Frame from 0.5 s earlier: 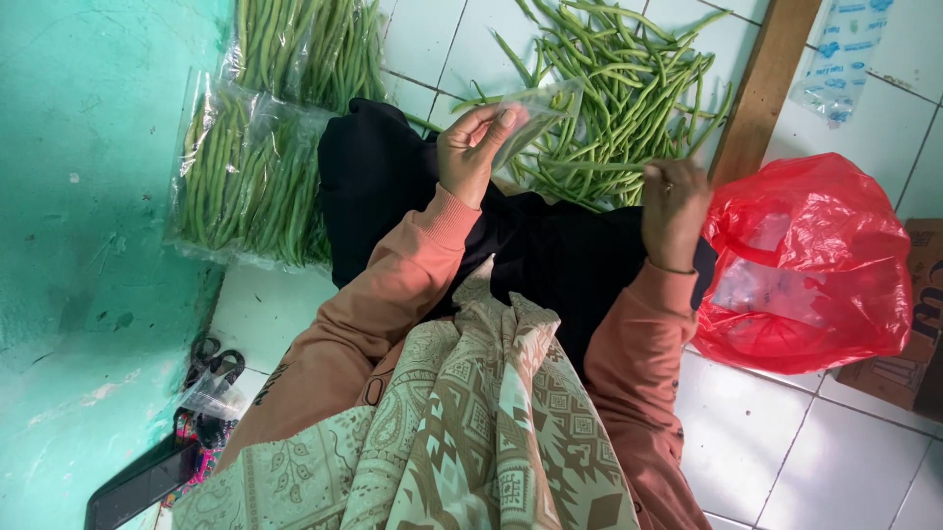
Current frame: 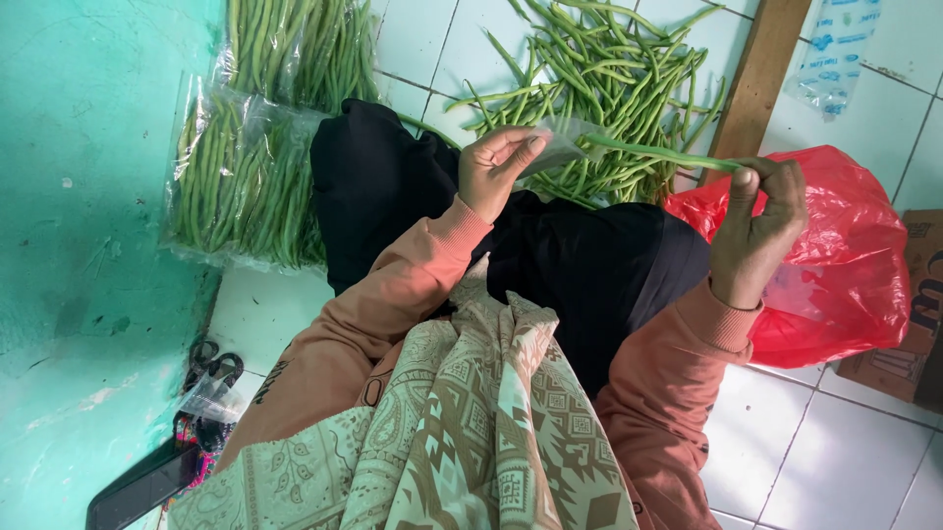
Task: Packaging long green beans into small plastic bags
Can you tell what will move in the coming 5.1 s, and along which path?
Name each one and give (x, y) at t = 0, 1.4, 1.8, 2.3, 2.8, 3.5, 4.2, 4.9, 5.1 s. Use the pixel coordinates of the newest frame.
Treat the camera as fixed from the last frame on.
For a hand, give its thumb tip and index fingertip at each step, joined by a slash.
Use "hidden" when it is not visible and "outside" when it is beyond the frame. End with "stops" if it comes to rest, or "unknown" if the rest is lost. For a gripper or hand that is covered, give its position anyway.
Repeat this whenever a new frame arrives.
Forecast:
clear plastic bag of green beans: (560, 146) (598, 132) (663, 167) (618, 151) (610, 178) (652, 175) (612, 173) (587, 189) (586, 195)
left hand: (541, 146)/(543, 136) (576, 138)/(576, 128) (592, 209)/(589, 156) (577, 213)/(578, 191) (582, 216)/(580, 182) (576, 223)/(577, 202) (582, 208)/(582, 188) (567, 176)/(568, 170) (576, 184)/(571, 165)
right hand: (748, 164)/(735, 167) (507, 210)/(597, 149) (647, 184)/(649, 151) (597, 202)/(610, 175) (608, 212)/(599, 181) (652, 181)/(654, 178) (622, 195)/(611, 183) (607, 201)/(600, 206) (605, 202)/(600, 207)

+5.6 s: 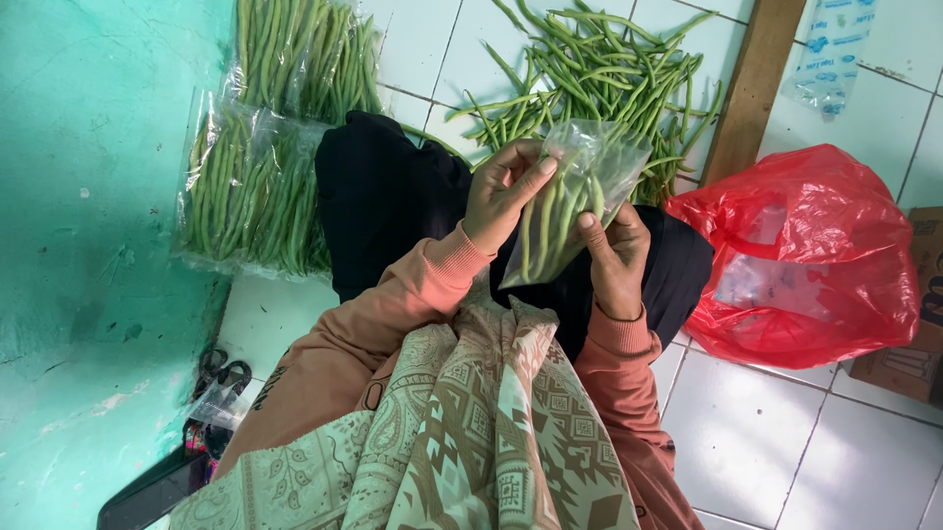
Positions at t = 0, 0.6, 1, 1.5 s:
clear plastic bag of green beans: (572, 199) (623, 163) (621, 152) (611, 146)
left hand: (549, 161)/(559, 151) (577, 222)/(577, 205) (571, 204)/(577, 184) (567, 193)/(572, 164)
right hand: (591, 213)/(585, 212) (651, 194)/(640, 186) (628, 202)/(625, 190) (602, 207)/(608, 181)

